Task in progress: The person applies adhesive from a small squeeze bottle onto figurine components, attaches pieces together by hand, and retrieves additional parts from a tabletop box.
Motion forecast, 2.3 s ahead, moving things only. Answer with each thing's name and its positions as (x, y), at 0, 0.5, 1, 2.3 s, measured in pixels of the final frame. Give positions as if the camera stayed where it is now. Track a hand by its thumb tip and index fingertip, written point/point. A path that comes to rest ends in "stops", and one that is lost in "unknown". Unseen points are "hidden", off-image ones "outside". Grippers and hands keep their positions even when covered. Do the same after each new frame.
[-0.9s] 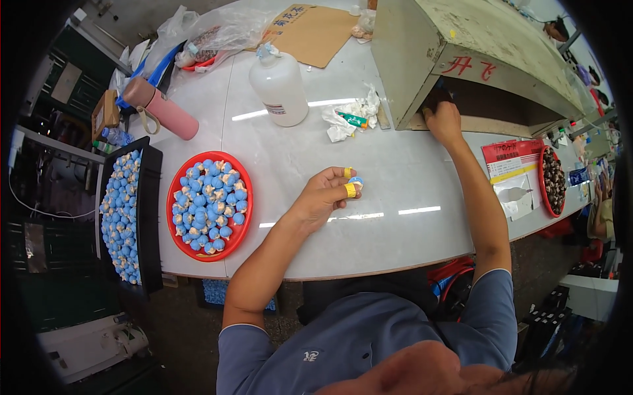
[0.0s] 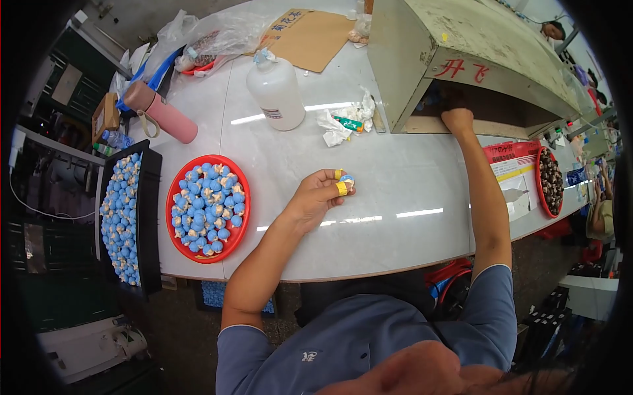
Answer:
small blue figurine part: hidden hidden (449, 121) (362, 171)
right hand: (445, 105)/(445, 87) (440, 104)/(445, 94) (451, 121)/(451, 112) (361, 179)/(364, 165)

